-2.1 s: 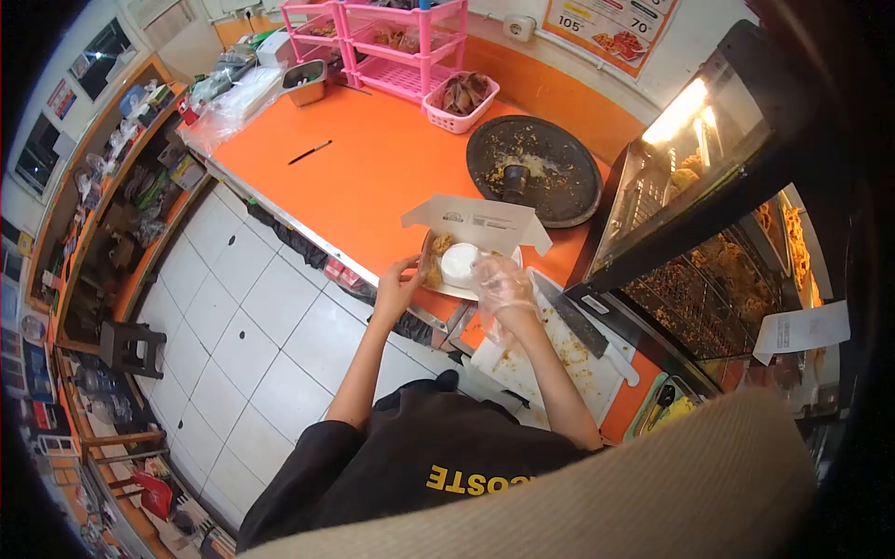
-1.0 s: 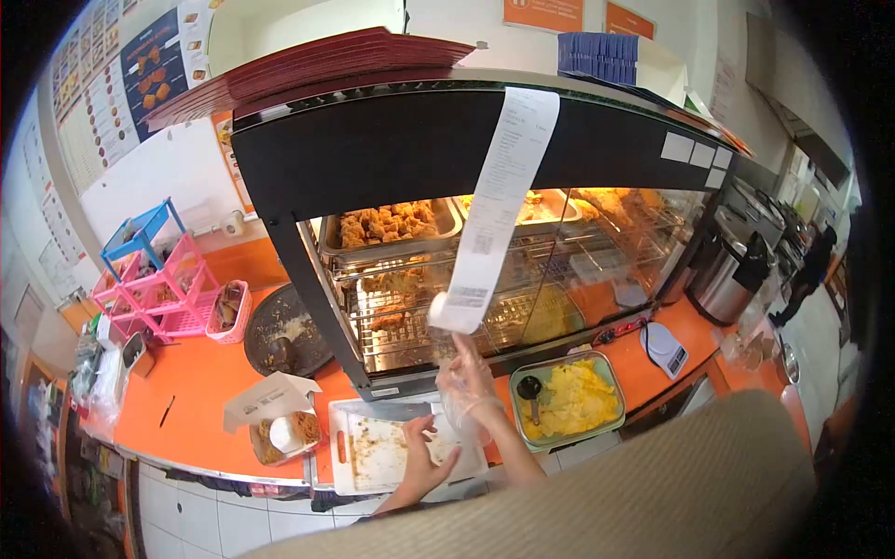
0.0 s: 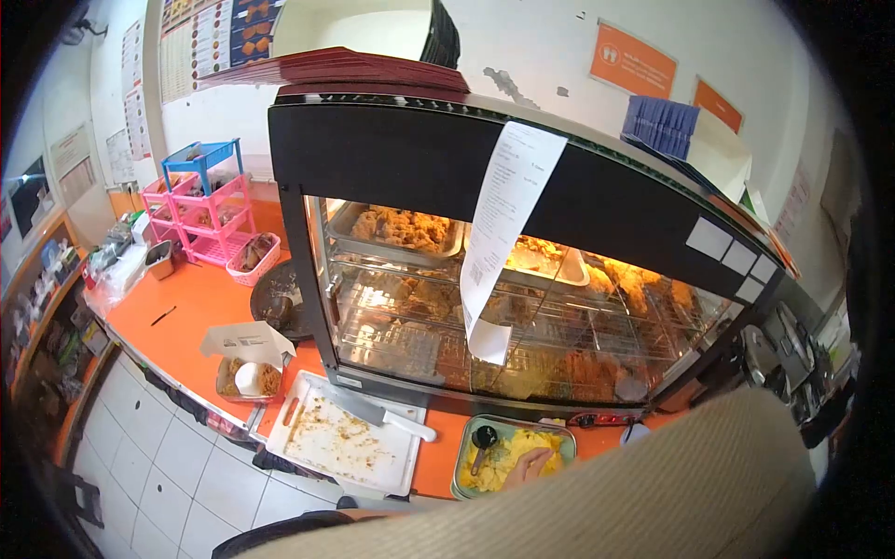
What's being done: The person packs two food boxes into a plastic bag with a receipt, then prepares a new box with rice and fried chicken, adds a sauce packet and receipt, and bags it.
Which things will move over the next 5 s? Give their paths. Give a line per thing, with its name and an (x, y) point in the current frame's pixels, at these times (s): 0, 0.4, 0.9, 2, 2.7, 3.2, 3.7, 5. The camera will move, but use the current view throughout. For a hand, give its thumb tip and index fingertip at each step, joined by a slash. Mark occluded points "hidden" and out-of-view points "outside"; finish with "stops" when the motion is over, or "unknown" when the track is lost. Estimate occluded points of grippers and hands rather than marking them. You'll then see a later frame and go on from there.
white cardboard meal box: (249, 373) (249, 373) (249, 373) (214, 338) (179, 290) (179, 290) (179, 290) hidden
long paper receipt: (501, 231) (501, 231) (511, 231) (107, 400) (109, 351) (107, 340) (108, 388) (105, 395)
red sauce packet: hidden hidden hidden hidden (267, 248) (225, 229) (167, 283) hidden
left hand: (550, 494)/(552, 451) (516, 435)/(519, 398) (469, 462)/(480, 453) (113, 407)/(125, 410) (112, 363)/(122, 369) (112, 349)/(121, 354) (114, 392)/(120, 395) (106, 397)/(109, 398)
right hand: (509, 471)/(538, 464) (499, 479)/(513, 470) (464, 323)/(475, 295) (235, 345)/(240, 350) (269, 238)/(273, 237) (227, 222)/(229, 225) (167, 278)/(171, 275) (120, 334)/(119, 323)

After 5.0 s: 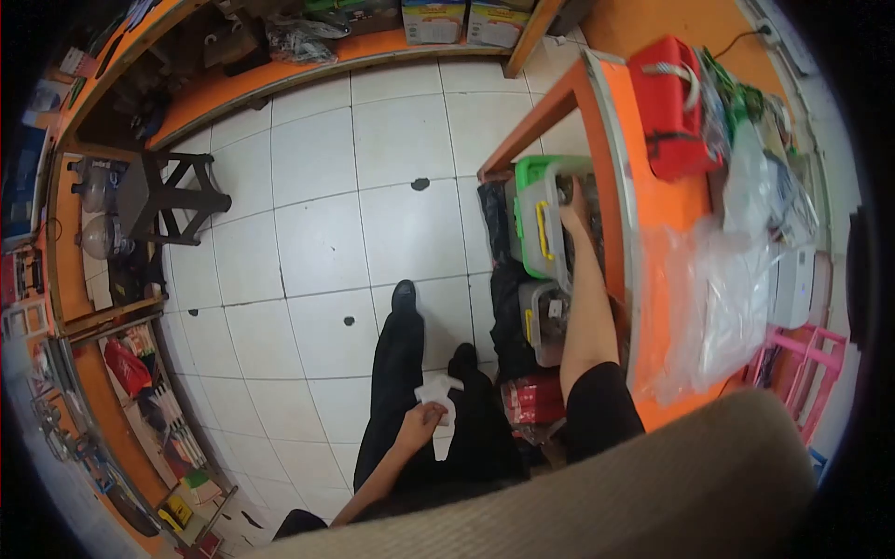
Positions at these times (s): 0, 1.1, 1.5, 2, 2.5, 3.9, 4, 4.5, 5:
long paper receipt: (438, 397) (392, 345) (377, 358) (381, 356) (372, 344) (360, 346) (361, 349) (373, 338) (476, 432)
bunch of green sauce packets: hidden hidden hidden hidden hidden hidden hidden (565, 312) (518, 358)
left hand: (439, 411)/(443, 409) (398, 359)/(403, 361) (382, 369)/(386, 372) (387, 373)/(391, 376) (377, 360)/(381, 362) (361, 357)/(366, 360) (361, 358)/(366, 361) (377, 346)/(381, 352) (486, 340)/(488, 336)
right hand: (555, 200)/(574, 174) (555, 209)/(556, 201) (559, 199)/(562, 193) (557, 206)/(557, 201) (555, 204)/(558, 196) (594, 213)/(612, 208) (603, 230)/(618, 229) (587, 313)/(586, 300) (556, 366)/(551, 360)

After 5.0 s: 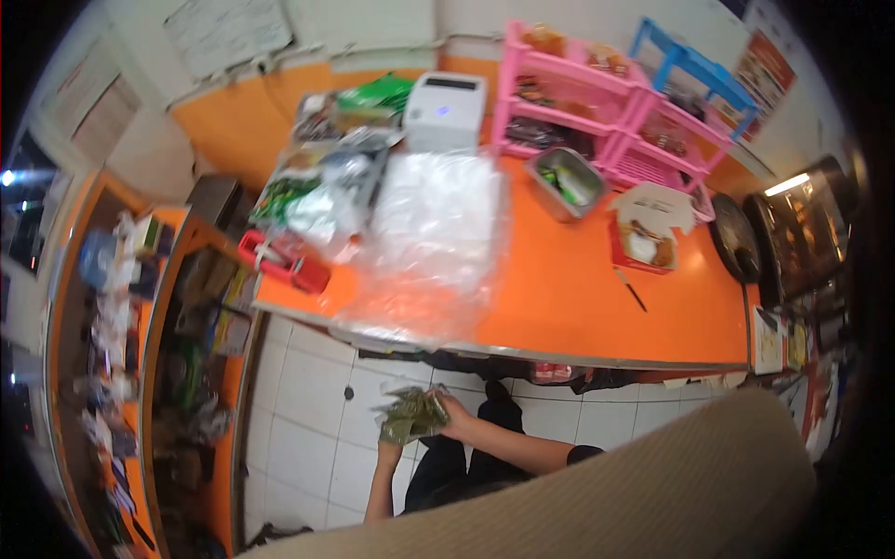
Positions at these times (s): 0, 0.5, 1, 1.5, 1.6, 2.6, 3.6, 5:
long paper receipt: (469, 455) (616, 385) (694, 219) (694, 255) (692, 248) (716, 208) (720, 237) (628, 278)
bunch of green sauce packets: (411, 414) (657, 331) (718, 245) (643, 186) (631, 183) (641, 172) stops
green sauce packet: hidden hidden hidden hidden hidden (690, 206) (658, 246) (645, 237)
left hand: (402, 425)/(406, 420) (577, 344)/(569, 333) (655, 201)/(654, 172) (650, 248)/(647, 232) (650, 250)/(647, 234) (653, 242)/(652, 229) (657, 259)/(653, 252) (604, 322)/(579, 290)
right hand: (432, 388)/(424, 391) (683, 314)/(662, 310) (734, 251)/(729, 245) (654, 176)/(654, 176) (642, 170)/(643, 170) (697, 194)/(697, 193) (686, 245)/(686, 243) (606, 302)/(611, 300)

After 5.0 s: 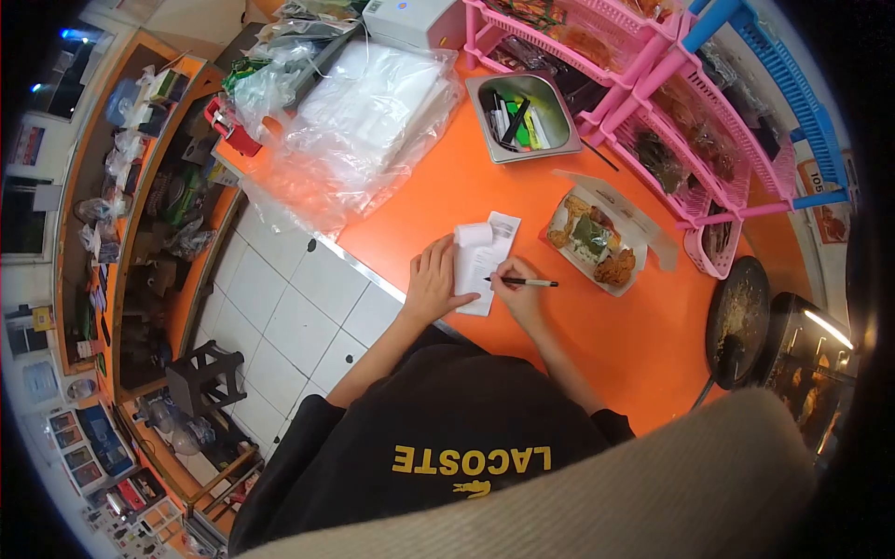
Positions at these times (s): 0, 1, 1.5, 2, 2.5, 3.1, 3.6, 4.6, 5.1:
white cardboard meal box: (597, 239) (599, 242) (574, 281) (566, 273) (554, 284) (551, 286) (552, 284) stops
long paper receipt: (478, 266) (470, 255) (468, 245) stops
black pen: (523, 281) (477, 227) stops
left hand: (475, 297)/(458, 245) (477, 309)/(466, 245) (528, 270)/(539, 227) (509, 286)/(544, 254) (521, 245)/(540, 225) (521, 303)/(520, 235) (527, 312)/(562, 276) (513, 303)/(544, 280) (515, 292)/(546, 278)
right hand: (491, 276)/(499, 279) (516, 253)/(536, 252) (567, 306)/(572, 296) (599, 316)/(615, 284) (589, 314)/(606, 292) (556, 321)/(602, 295) (576, 297)/(602, 282) (549, 323)/(553, 292) (552, 318)/(555, 290)

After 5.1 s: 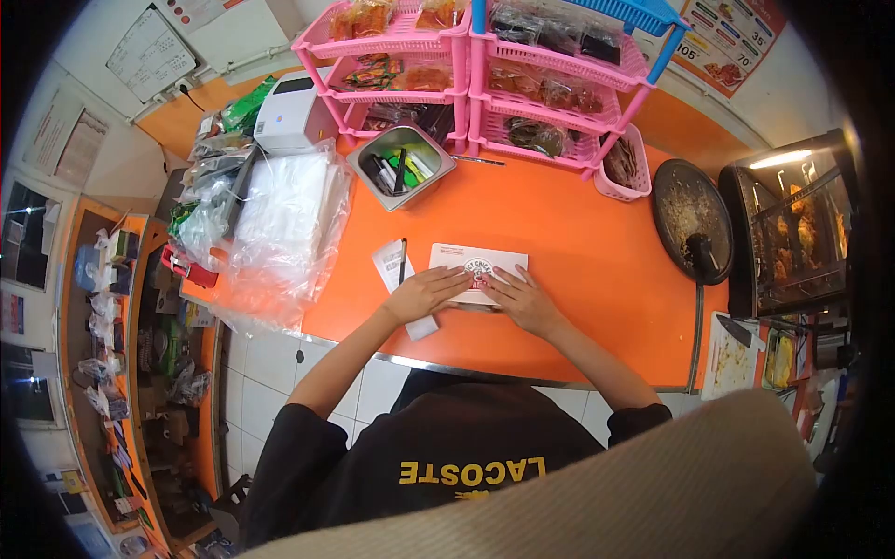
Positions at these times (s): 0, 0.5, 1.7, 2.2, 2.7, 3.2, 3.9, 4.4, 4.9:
white cardboard meal box: (478, 275) (480, 276) (488, 258) stops
clear plastic carrier bag: hidden hidden (282, 211) (282, 213) (166, 238) (183, 269) (193, 294) (194, 288) (206, 261)
left hand: (453, 304)/(471, 279) (447, 307)/(470, 285) (272, 230)/(278, 216) (273, 215)/(276, 215) (148, 239)/(169, 230) (132, 246)/(147, 241) (163, 275)/(161, 275) (166, 282)/(170, 283) (186, 256)/(193, 250)
right hand: (496, 310)/(484, 286) (495, 314)/(489, 280) (335, 297)/(359, 256) (246, 285)/(249, 273) (232, 263)/(229, 253) (236, 258)/(235, 245) (226, 301)/(227, 296) (228, 270)/(232, 266) (233, 214)/(218, 234)

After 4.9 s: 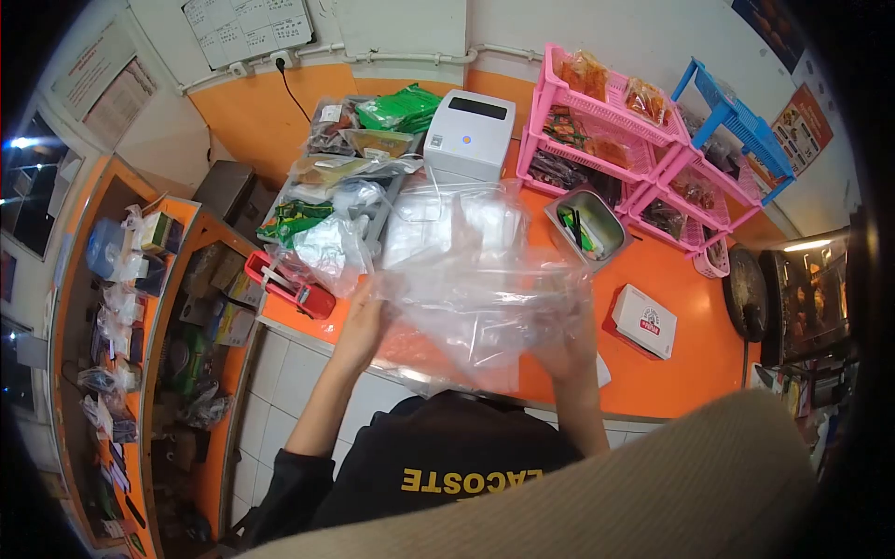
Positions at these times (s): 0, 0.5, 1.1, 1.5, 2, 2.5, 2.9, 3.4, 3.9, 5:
clear plastic carrier bag: (478, 307) (464, 443) (464, 315) (418, 293) (453, 327) (466, 276) (475, 262) (459, 248) (460, 258) (449, 234)
small clear plastic packet: (333, 252) (333, 252) (333, 252) (333, 252) (333, 252) (333, 252) (333, 252) (333, 252) (333, 252) (270, 211)
left hand: (385, 287)/(394, 279) (342, 474)/(366, 464) (397, 322)/(399, 302) (318, 262)/(317, 245) (354, 304)/(355, 294) (402, 287)/(408, 287) (407, 281)/(413, 250) (419, 252)/(427, 225) (405, 253)/(392, 230) (301, 213)/(299, 212)
right hand: (585, 263)/(566, 283) (680, 429)/(660, 442) (543, 299)/(546, 265) (535, 328)/(545, 321) (568, 272)/(548, 272) (532, 271)/(524, 235) (547, 242)/(530, 231) (488, 262)/(477, 235) (488, 289)/(478, 242) (472, 222)/(467, 214)

